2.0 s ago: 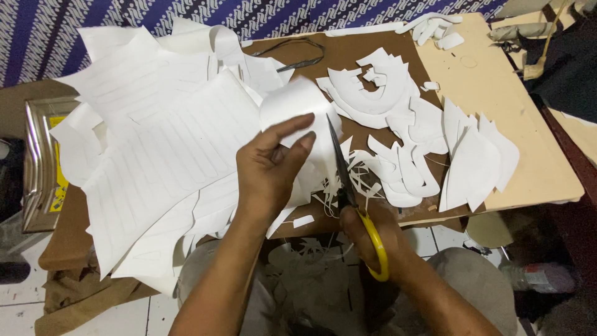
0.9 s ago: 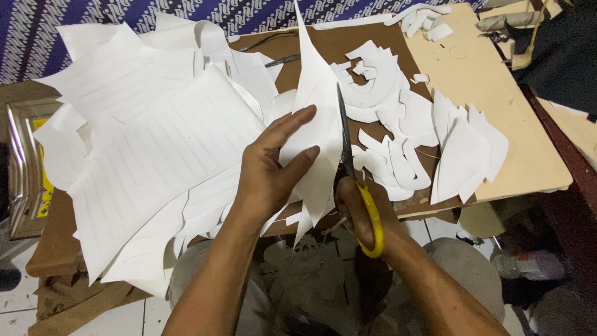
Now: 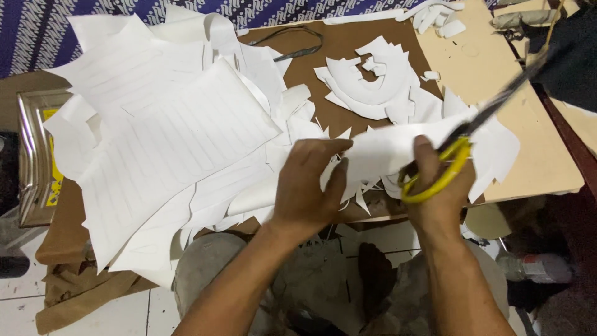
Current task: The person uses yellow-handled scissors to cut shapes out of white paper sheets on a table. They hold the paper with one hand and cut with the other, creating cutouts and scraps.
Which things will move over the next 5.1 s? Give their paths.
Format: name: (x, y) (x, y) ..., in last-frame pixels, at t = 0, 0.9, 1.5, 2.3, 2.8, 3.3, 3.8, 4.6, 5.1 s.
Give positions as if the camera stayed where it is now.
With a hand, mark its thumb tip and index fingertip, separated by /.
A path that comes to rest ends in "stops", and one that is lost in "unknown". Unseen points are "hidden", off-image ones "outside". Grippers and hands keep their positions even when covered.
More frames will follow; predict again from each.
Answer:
yellow-handled scissors: (464, 133) (337, 209) (349, 199) (358, 190) (362, 191) (356, 194) (370, 188) (375, 192) (372, 201)
white leaf-shaped paper piece: (387, 149) (272, 106) (275, 101) (290, 100) (290, 97) (284, 100) (312, 114) (311, 114) (304, 116)
left hand: (338, 164)/(350, 143) (293, 130)/(267, 96) (322, 146)/(302, 108) (336, 159)/(321, 115) (336, 159)/(319, 115) (321, 149)/(299, 106) (342, 167)/(331, 124) (336, 174)/(331, 127) (323, 159)/(317, 132)
right hand: (414, 144)/(424, 151) (334, 227)/(329, 236) (341, 212)/(336, 222) (348, 208)/(337, 198) (348, 202)/(336, 204) (345, 210)/(340, 213) (358, 199)/(345, 169) (363, 205)/(346, 212) (365, 215)/(373, 226)

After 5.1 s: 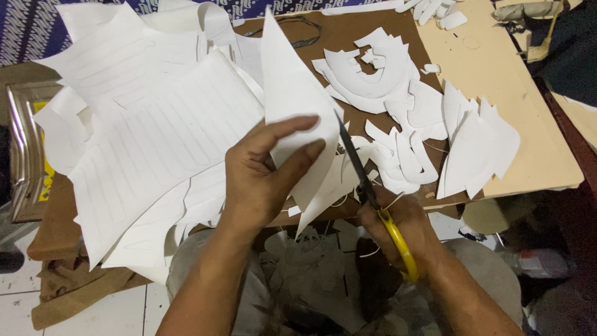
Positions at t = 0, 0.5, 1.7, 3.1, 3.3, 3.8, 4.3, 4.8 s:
yellow-handled scissors: (369, 193) (369, 191) (366, 187) (539, 167) outside (535, 185) (437, 173) (393, 139)
white leaf-shaped paper piece: (298, 105) (316, 135) (324, 152) (343, 166) (404, 171) (495, 156) stops
white pointed paper piece: (326, 189) (326, 189) (326, 189) (326, 189) (326, 189) (326, 189) (350, 173) (345, 165)
left hand: (318, 150)/(312, 122) (333, 159)/(323, 122) (335, 162)/(330, 126) (354, 177)/(357, 143) (419, 176)/(435, 137) (381, 165)/(373, 138) (337, 219)/(351, 185) (318, 163)/(334, 144)
right hand: (362, 208)/(370, 219) (362, 206)/(347, 182) (351, 202)/(341, 179) (518, 168)/(476, 186) outside/(531, 195) (510, 189)/(491, 197) (417, 188)/(417, 204) (358, 144)/(374, 142)

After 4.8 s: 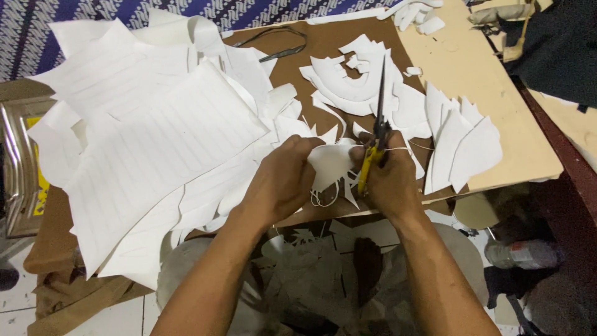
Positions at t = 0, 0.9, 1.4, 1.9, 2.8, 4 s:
yellow-handled scissors: (377, 138) (341, 165) (345, 178) (365, 159) (345, 180) (378, 151)
white pointed paper piece: (330, 163) (245, 94) (288, 109) (331, 122) (305, 183) (337, 148)
left hand: (307, 165)/(322, 146) (295, 130)/(281, 98) (320, 143)/(306, 102) (330, 158)/(329, 129) (310, 162)/(320, 130) (343, 177)/(342, 139)
right hand: (344, 145)/(360, 142) (321, 179)/(323, 186) (328, 180)/(330, 209) (332, 176)/(339, 187) (338, 185)/(334, 188) (349, 163)/(349, 184)

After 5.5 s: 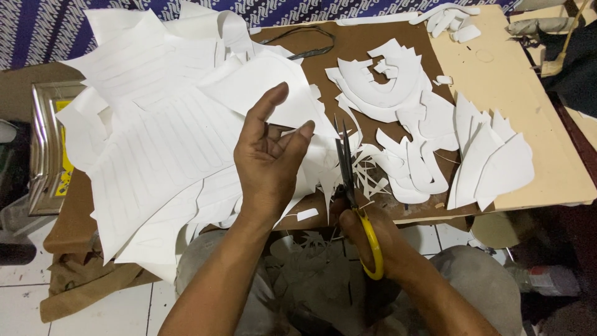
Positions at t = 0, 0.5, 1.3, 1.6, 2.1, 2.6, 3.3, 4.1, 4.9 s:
yellow-handled scissors: (352, 196) (353, 195) (356, 194) (356, 193) (361, 188) stops
white pointed paper piece: (271, 89) (286, 99) (284, 91) (283, 92) (305, 99) (305, 100) (300, 101) (307, 103) (306, 109)
left hand: (310, 131)/(283, 90) (324, 139)/(280, 87) (326, 142)/(303, 95) (321, 138)/(302, 96) (342, 154)/(329, 102) (341, 157)/(328, 105) (332, 147)/(314, 100) (342, 153)/(323, 105) (328, 146)/(317, 106)
right hand: (340, 211)/(341, 224) (342, 209)/(342, 219) (341, 204)/(353, 229) (343, 205)/(345, 216) (351, 204)/(347, 188) (349, 199)/(356, 221) (352, 205)/(350, 210) (352, 200)/(350, 216) (355, 204)/(351, 182)

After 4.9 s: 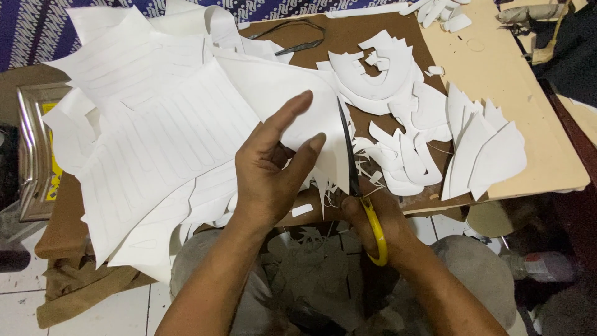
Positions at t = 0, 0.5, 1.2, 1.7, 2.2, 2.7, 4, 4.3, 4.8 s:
yellow-handled scissors: (355, 183) (370, 179) (358, 186) (365, 183) (367, 185) (368, 190) (362, 185) stops
white pointed paper piece: (294, 103) (316, 116) (298, 126) (313, 136) (311, 134) (306, 139) (319, 150) stops
left hand: (318, 140)/(305, 99) (333, 157)/(329, 115) (317, 140)/(304, 110) (330, 152)/(324, 117) (327, 154)/(320, 116) (315, 160)/(317, 117) (328, 155)/(323, 119) (327, 155)/(320, 116) (321, 150)/(319, 119)
right hand: (348, 198)/(344, 177) (357, 188)/(347, 167) (350, 202)/(342, 185) (351, 196)/(344, 193) (350, 194)/(336, 181) (354, 198)/(355, 207) (353, 203)/(346, 188) (352, 198)/(339, 176) (351, 200)/(341, 186)

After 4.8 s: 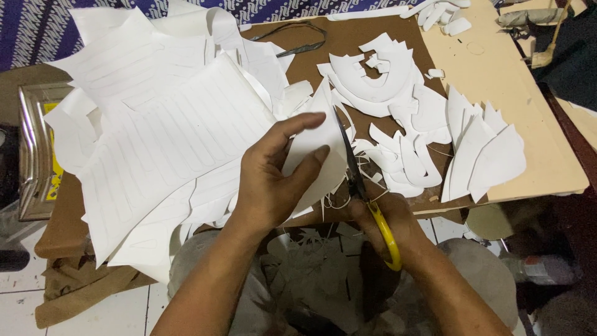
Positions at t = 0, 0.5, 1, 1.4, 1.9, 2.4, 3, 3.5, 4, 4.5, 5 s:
left hand: (322, 150)/(320, 120) (322, 150)/(313, 121) (319, 147)/(310, 116) (317, 148)/(306, 113) (317, 143)/(310, 116) (317, 144)/(301, 110) (317, 148)/(303, 110) (321, 149)/(306, 111) (322, 150)/(307, 111) (318, 148)/(304, 108) (331, 161)/(330, 124)
right hand: (351, 201)/(341, 187) (347, 201)/(340, 192) (348, 205)/(341, 184) (345, 201)/(334, 193) (347, 209)/(340, 189) (343, 207)/(332, 187) (349, 203)/(340, 191) (346, 210)/(341, 197) (346, 204)/(340, 183) (343, 201)/(335, 199) (342, 204)/(329, 191)

